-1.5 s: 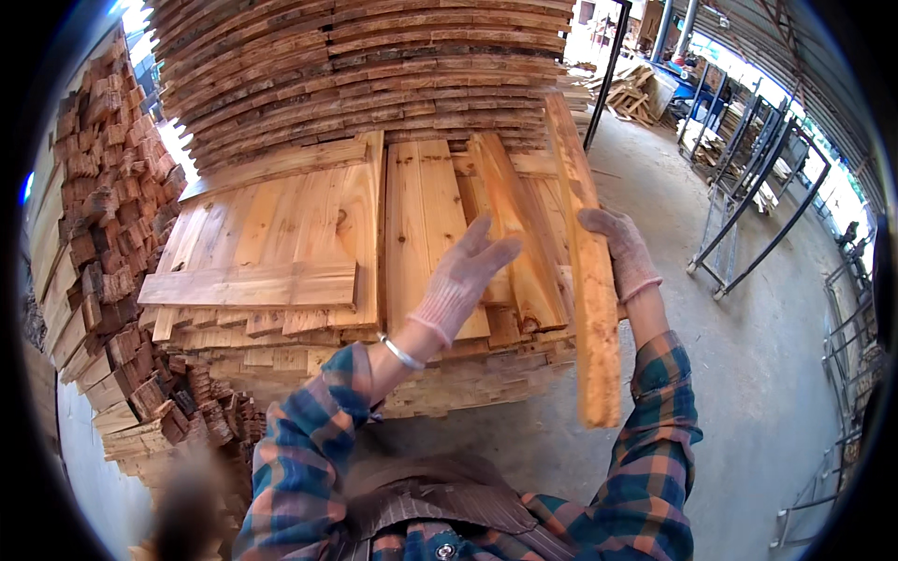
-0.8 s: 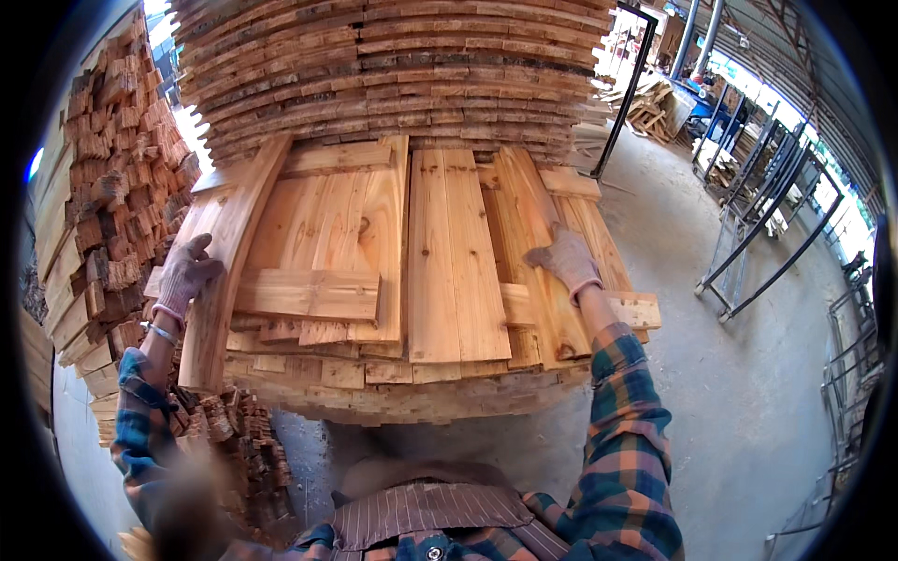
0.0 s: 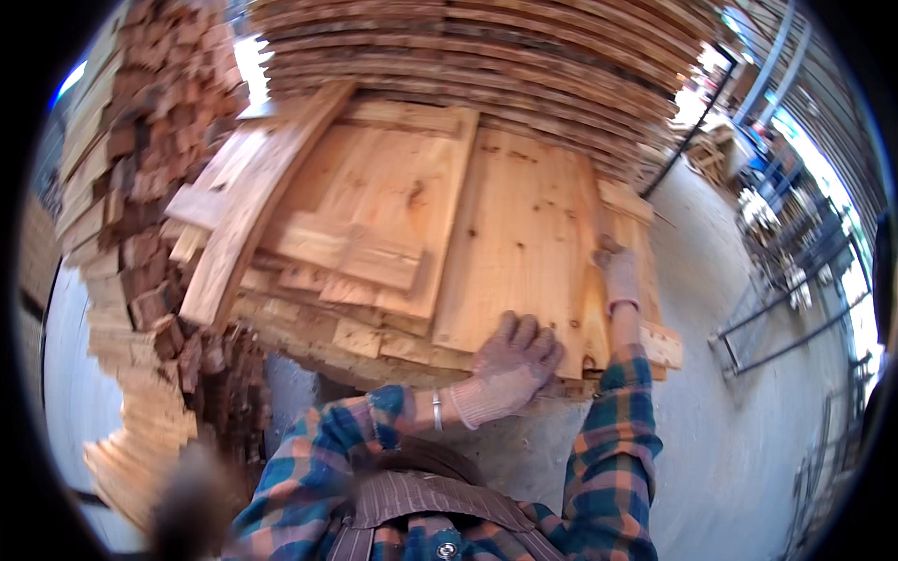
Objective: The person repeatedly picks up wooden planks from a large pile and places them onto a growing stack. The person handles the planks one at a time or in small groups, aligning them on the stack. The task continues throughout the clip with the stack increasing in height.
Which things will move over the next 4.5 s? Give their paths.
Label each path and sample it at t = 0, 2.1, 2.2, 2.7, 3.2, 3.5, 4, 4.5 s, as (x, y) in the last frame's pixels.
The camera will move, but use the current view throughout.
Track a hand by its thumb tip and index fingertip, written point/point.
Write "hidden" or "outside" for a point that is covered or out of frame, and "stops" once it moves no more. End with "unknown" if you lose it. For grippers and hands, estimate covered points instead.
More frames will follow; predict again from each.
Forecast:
bundle of pale narrow planks: hidden (146, 443) (147, 441) (162, 421) (167, 412) (142, 422) stops
left hand: (541, 381)/(550, 352) (129, 456)/(129, 465) (132, 450)/(130, 460) (181, 412)/(172, 407) (184, 413)/(175, 405) (199, 507)/(206, 506) (185, 503)/(194, 497) (135, 425)/(138, 417)
right hand: (596, 254)/(603, 242) (153, 440)/(157, 437) (160, 442)/(163, 437) (233, 433)/(223, 427) (242, 449)/(243, 455) (202, 484)/(202, 478) (173, 479)/(168, 462) (137, 355)/(135, 324)

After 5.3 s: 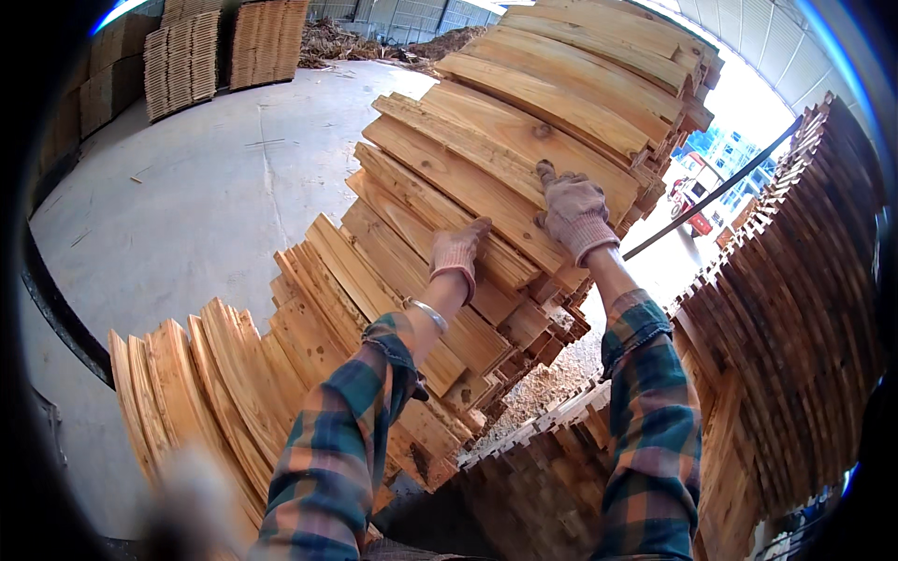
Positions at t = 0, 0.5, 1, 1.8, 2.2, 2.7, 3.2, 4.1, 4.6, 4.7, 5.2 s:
plank with reddish streak: hidden hidden hidden hidden hidden hidden hidden hidden (732, 515) (736, 539) outside
wide peach-colored plank: (526, 140) (487, 199) (399, 239) (432, 263) (384, 343) (400, 449) (518, 527) (738, 484) (734, 551) outside outside
tan plank with arched grain: hidden hidden hidden hidden hidden hidden hidden (762, 455) (747, 462) (742, 457) (735, 455)
left hand: (482, 227)/(490, 231) (423, 226)/(406, 241) (339, 287)/(363, 284) (336, 297)/(345, 281) (305, 361)/(331, 349) (322, 463)/(350, 453) (372, 554)/(372, 524) (742, 504)/(741, 469) (718, 501)/(731, 470) (712, 493)/(725, 464) (705, 493)/(718, 457)
right hand: (547, 212)/(549, 167) (533, 252)/(533, 251) (446, 351)/(475, 299) (472, 332)/(495, 306) (418, 445)/(426, 388) (417, 494)/(412, 451) outside/(559, 526) (752, 476)/(745, 474) (750, 538)/(743, 532) outside/(748, 556) outside

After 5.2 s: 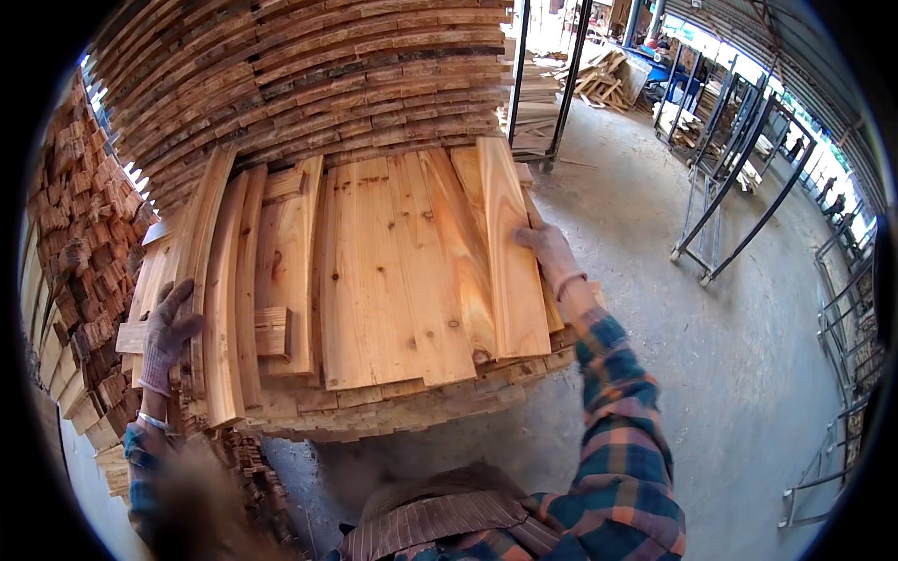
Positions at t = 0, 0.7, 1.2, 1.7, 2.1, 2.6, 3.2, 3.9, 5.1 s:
yellow plank with oval grain: (473, 189) (501, 238) (501, 238) (477, 225) (439, 314) (430, 316) stops
wide peach-colored plank: (512, 245) (557, 236) (534, 229) (516, 211) stops
narrow straight-grained plank: hidden hidden hidden hidden hidden (221, 265) (464, 240) (436, 183) (431, 196)
tan plank with arched grain: (194, 259) (192, 257) (189, 266) (188, 289) (188, 285) (154, 277) (156, 273) (200, 242) (193, 246)
right hand: (520, 233)/(516, 223) (536, 226)/(549, 209) (517, 215)/(527, 207) (517, 265)/(489, 213) (511, 329)/(466, 303) (259, 260)/(272, 228) (447, 273)/(440, 224) (442, 191)/(412, 172) (416, 193)/(375, 180)

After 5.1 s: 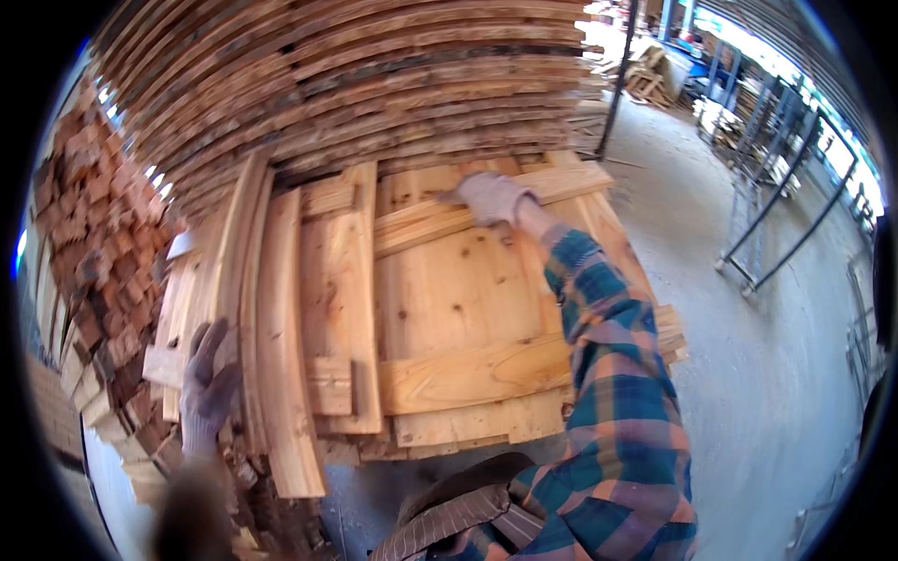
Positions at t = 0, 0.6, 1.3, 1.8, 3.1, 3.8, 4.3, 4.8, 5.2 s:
narrow straight-grained plank: (494, 205) (509, 193) (530, 174) (530, 174) (530, 174) (530, 174) (530, 174) (530, 174) hidden
tan plank with small knots: (285, 344) (285, 344) (326, 344) (307, 317) (596, 278) (592, 291) (537, 296) (548, 281) (566, 275)
yellow plank with dark knot: hidden hidden hidden hidden (551, 283) (561, 289) (561, 289) (498, 300) (512, 284)
tan plank with arched grain: (227, 280) (206, 308) (145, 409) (233, 299) (544, 402) (544, 402) (544, 402) (438, 334) (461, 298)
slim tan plank: hidden hidden (235, 349) hidden (421, 328) (421, 328) (421, 328) (382, 330) (403, 314)
left hand: (231, 377)/(220, 326) (247, 359)/(229, 306) (208, 388)/(202, 333) (213, 305)/(211, 267) (506, 301)/(461, 248) (399, 316)/(366, 280) (458, 356)/(429, 301) (516, 443)/(504, 400) (540, 425)/(511, 395)
right hand: (487, 208)/(439, 190) (477, 208)/(458, 186) (314, 283)/(329, 244) (265, 271)/(302, 229) (577, 283)/(601, 233) (591, 271)/(571, 270) (528, 275)/(535, 258) (547, 273)/(553, 242) (556, 247)/(556, 225)

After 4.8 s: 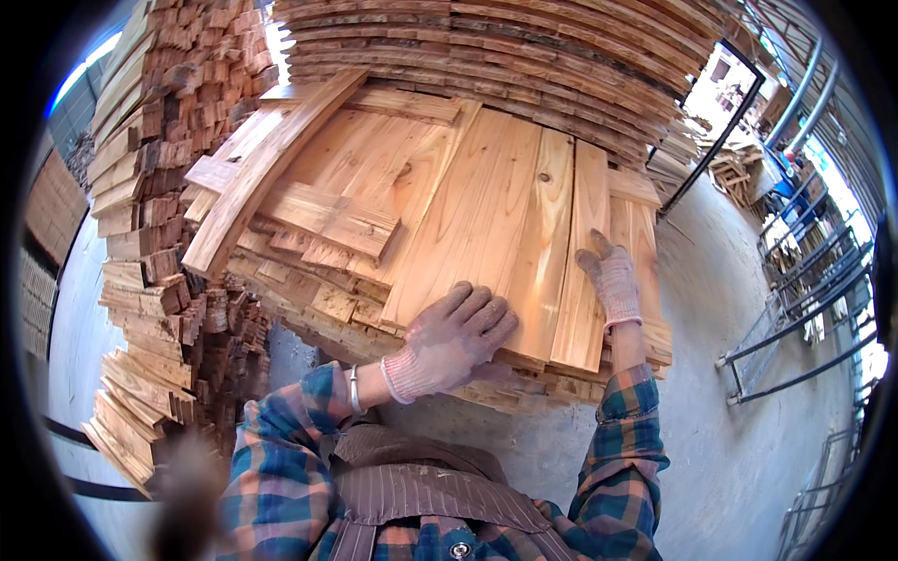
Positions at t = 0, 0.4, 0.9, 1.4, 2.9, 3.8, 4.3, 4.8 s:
yellow plank with dark knot: (542, 244) (554, 227) stops
tan plank with arched grain: (491, 227) (512, 229) (512, 229) (512, 229) (512, 229) (512, 229) hidden hidden
slim tan plank: (442, 213) (463, 214) (463, 214) (463, 214) (463, 214) (463, 214) hidden hidden
golden plank with split end: hidden hidden hidden (115, 177) (114, 258) (136, 273) (529, 263) (507, 259)
golden plank with wavy grain: hidden hidden hidden (103, 163) (112, 229) (129, 263) (662, 299) (629, 269)
light plank with arched grain: hidden hidden hidden hidden hidden hidden (659, 303) (623, 270)
left hand: (499, 367)/(510, 318) (528, 358)/(518, 318) (226, 323)/(228, 304) (133, 209)/(150, 210) (116, 267)/(127, 262) (136, 321)/(146, 292) (533, 227)/(534, 224) (506, 230)/(514, 229)
right hand: (585, 254)/(601, 236) (602, 240)/(609, 225) (407, 329)/(395, 266) (141, 177)/(154, 140) (140, 256)/(153, 259) (128, 317)/(156, 255) (654, 307)/(677, 282) (609, 263)/(647, 254)

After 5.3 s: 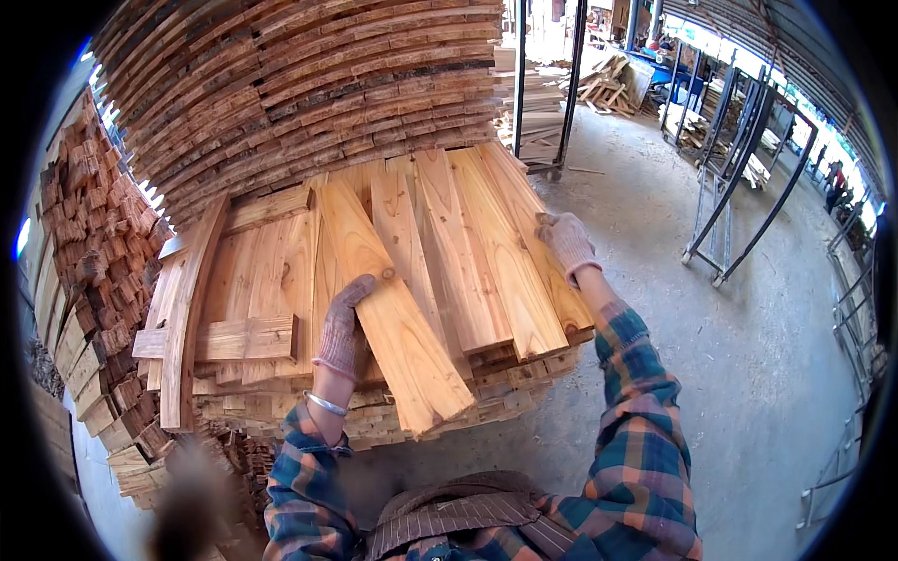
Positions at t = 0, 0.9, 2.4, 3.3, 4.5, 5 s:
long dark-speckled plank: (189, 306) (189, 306) (189, 306) (189, 306) (189, 306) (200, 333)
golden plank with wavy grain: (540, 238) (515, 221) (384, 206) (428, 182) (404, 188) (404, 188)
left hand: (367, 284)/(377, 277) (375, 286)/(393, 286) (304, 277)/(297, 257) (289, 313)/(275, 289) (295, 329)/(282, 302) (152, 331)/(147, 314)
right hand: (540, 233)/(541, 225) (523, 203)/(524, 196) (468, 247)/(445, 196) (452, 194)/(435, 172) (281, 245)/(283, 203) (187, 299)/(213, 262)

